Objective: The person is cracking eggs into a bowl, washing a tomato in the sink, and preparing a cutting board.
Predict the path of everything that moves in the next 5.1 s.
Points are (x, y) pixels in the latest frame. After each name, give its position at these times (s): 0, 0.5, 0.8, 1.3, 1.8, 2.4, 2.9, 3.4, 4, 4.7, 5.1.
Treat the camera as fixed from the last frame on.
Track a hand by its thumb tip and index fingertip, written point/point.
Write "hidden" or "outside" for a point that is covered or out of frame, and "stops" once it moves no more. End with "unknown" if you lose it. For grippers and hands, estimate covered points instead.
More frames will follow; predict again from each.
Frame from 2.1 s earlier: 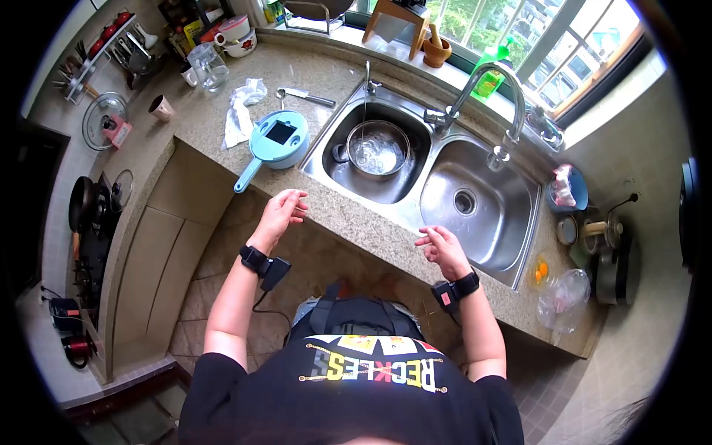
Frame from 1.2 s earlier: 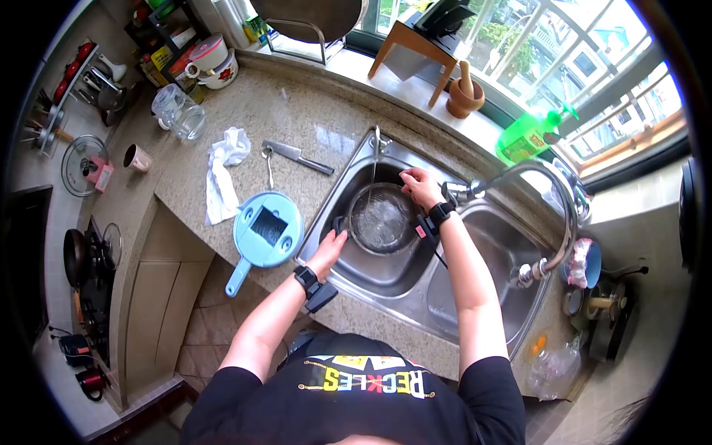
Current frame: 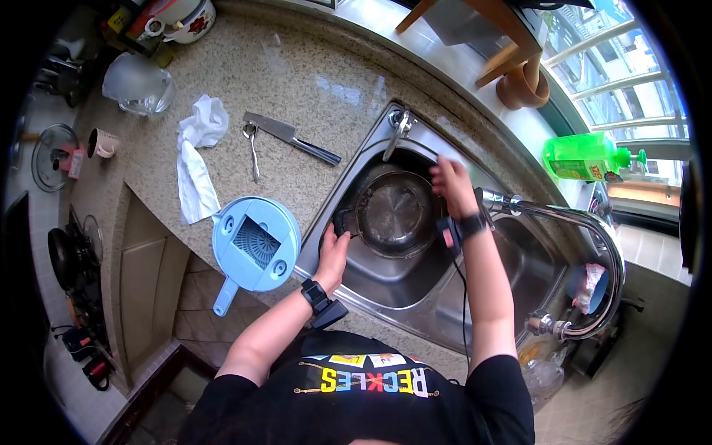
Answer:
steel pot with two black handles: (395, 211) (398, 212) (397, 216) (401, 238) (367, 327) (220, 401) (154, 409) (104, 379) (75, 342) (70, 327) (70, 326)
left hand: (346, 229)/(333, 217) (337, 220)/(344, 222) (338, 228)/(346, 232) (331, 262)/(338, 266) (271, 388)/(284, 390) (193, 441)/(199, 440) (157, 444)/(160, 442) (108, 409)/(109, 407) (71, 362)/(73, 362) (66, 347)/(68, 347) (66, 347)/(68, 346)
right hand: (440, 152)/(435, 160) (447, 202)/(442, 213) (460, 199)/(446, 209) (477, 229)/(461, 238) (462, 349)/(441, 355) (227, 429)/(234, 428) (131, 411)/(141, 415) (84, 375)/(90, 378) (63, 344)/(67, 346) (57, 328)/(61, 330) (56, 325)/(60, 328)

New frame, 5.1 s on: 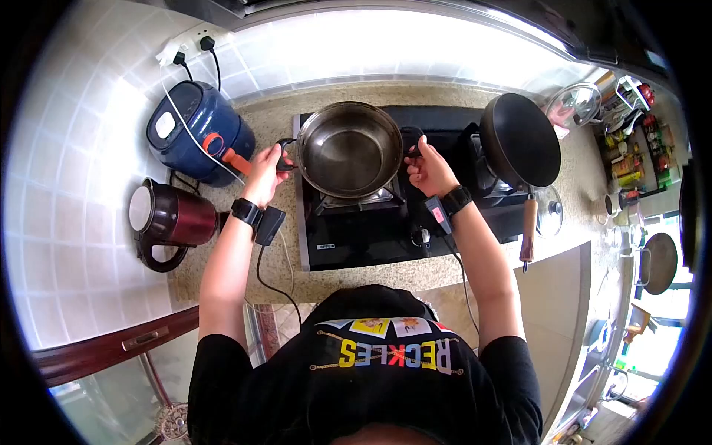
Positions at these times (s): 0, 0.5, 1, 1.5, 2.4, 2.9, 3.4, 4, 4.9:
left hand: (277, 141)/(284, 150) (275, 141)/(287, 145) (495, 319)/(495, 298) outside unknown
right hand: (424, 132)/(414, 146) (473, 178)/(447, 183) (545, 347)/(532, 345) (546, 429)/(544, 422) (568, 432)/(569, 426) (583, 421)/(583, 418) (600, 390)/(599, 387) (605, 382)/(605, 379) (604, 381)/(604, 378)

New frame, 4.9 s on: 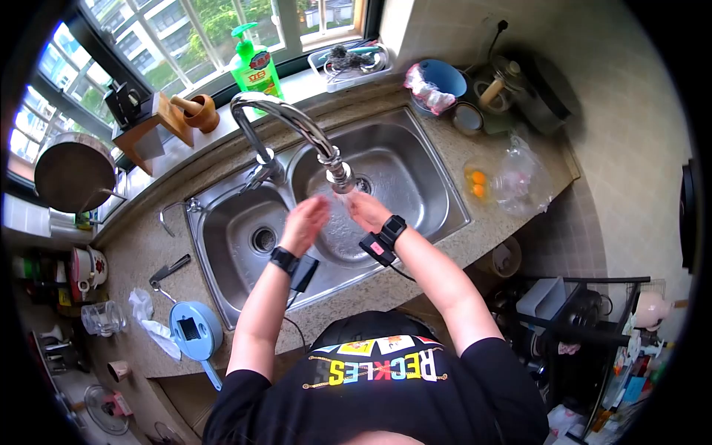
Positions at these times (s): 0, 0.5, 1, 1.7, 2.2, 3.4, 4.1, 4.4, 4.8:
red tomato: hidden hidden hidden (526, 171) (559, 190) (533, 219) (361, 213) (355, 207) (352, 204)
chrome main faucet lever: (255, 178) (259, 170) (303, 180) (303, 180) (303, 180) (303, 180) (262, 186) stops
left hand: (315, 197)/(322, 194) (257, 173)/(249, 166) (341, 224)/(342, 218) (549, 215)/(556, 189) (533, 203)/(530, 183) (440, 235)/(434, 223) (268, 203)/(254, 184) (264, 207)/(249, 186) (282, 201)/(262, 184)
right hand: (345, 187)/(334, 188) (408, 219)/(401, 217) (523, 199)/(520, 196) (527, 179)/(529, 163) (564, 196)/(556, 180) (536, 224)/(523, 206) (360, 199)/(357, 197) (353, 191)/(348, 190) (348, 187)/(345, 188)

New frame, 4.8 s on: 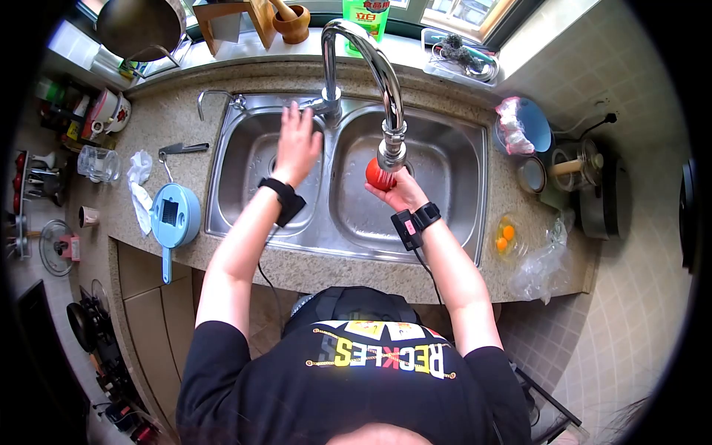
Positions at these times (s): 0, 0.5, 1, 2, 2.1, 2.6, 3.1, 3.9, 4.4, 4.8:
red tomato: (380, 175) (378, 184) (387, 189) (384, 194) (381, 193) (383, 185) (394, 182) (389, 173) (393, 179) (387, 185)
left hand: (317, 133)/(309, 106) (378, 155)/(392, 159) (393, 165)/(398, 170) (388, 165)/(390, 178) (388, 167)/(388, 172) (385, 166)/(390, 166) (396, 178)/(403, 163) (389, 156)/(392, 154) (389, 159)/(401, 172) (390, 159)/(390, 160)
right hand: (387, 156)/(382, 156) (385, 168)/(393, 162) (399, 160)/(392, 165) (394, 188)/(387, 180) (389, 188)/(384, 180) (402, 175)/(395, 172) (413, 185)/(408, 174) (426, 207)/(421, 197) (394, 173)/(401, 155) (392, 160)/(386, 158)

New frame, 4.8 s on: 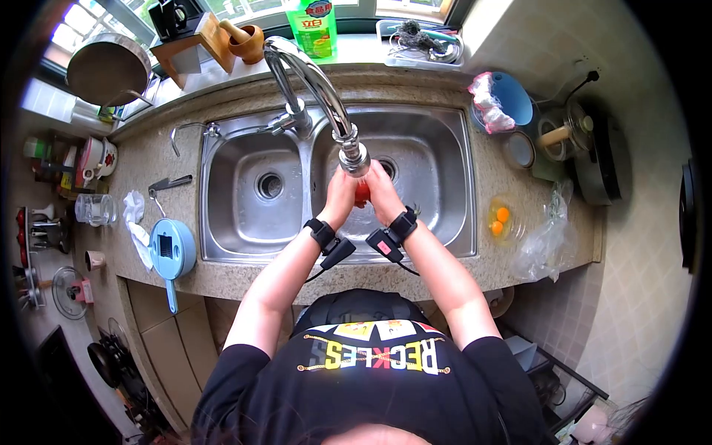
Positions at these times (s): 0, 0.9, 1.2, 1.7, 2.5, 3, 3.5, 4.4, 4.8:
left hand: (360, 165)/(362, 165) (343, 163)/(358, 175) (368, 174)/(359, 169) (347, 161)/(361, 167) (342, 164)/(355, 173) (341, 165)/(350, 174) (367, 196)/(369, 170) (348, 175)/(352, 173) (358, 177)/(355, 172)
right hand: (363, 165)/(357, 164) (345, 183)/(355, 171) (372, 160)/(359, 165) (352, 172)/(357, 162) (357, 167)/(356, 165) (369, 162)/(359, 161) (384, 158)/(355, 171) (367, 161)/(360, 162) (375, 169)/(357, 172)

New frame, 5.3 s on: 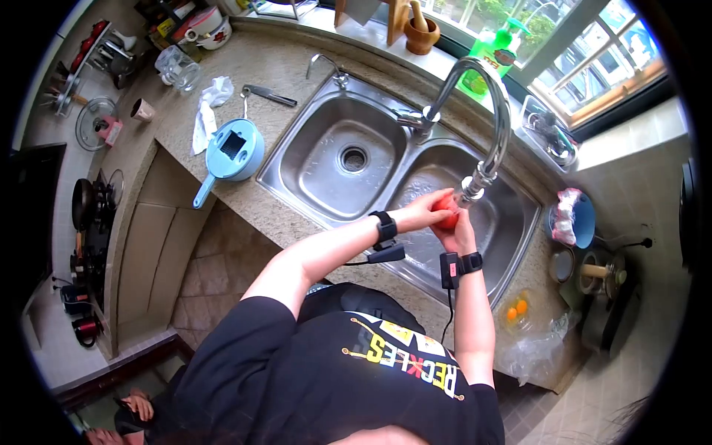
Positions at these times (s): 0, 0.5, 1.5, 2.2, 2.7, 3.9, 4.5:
red tomato: (446, 210) (450, 205) (447, 228) (446, 262) (432, 269) (315, 208) (228, 141)
light blue saucepan with lid: (235, 149) (235, 149) (235, 149) (235, 149) (228, 150) (119, 152) (109, 133)
left hand: (449, 211)/(453, 190) (413, 150)/(410, 132) (399, 123)/(377, 98) (245, 215)/(239, 201) (202, 190)/(179, 176) (121, 176)/(120, 175) (111, 143)/(112, 145)
right hand: (457, 197)/(446, 193) (464, 191)/(460, 186) (456, 213)/(451, 212) (449, 247)/(451, 242) (437, 252)/(443, 250) (322, 189)/(323, 192) (229, 120)/(238, 129)

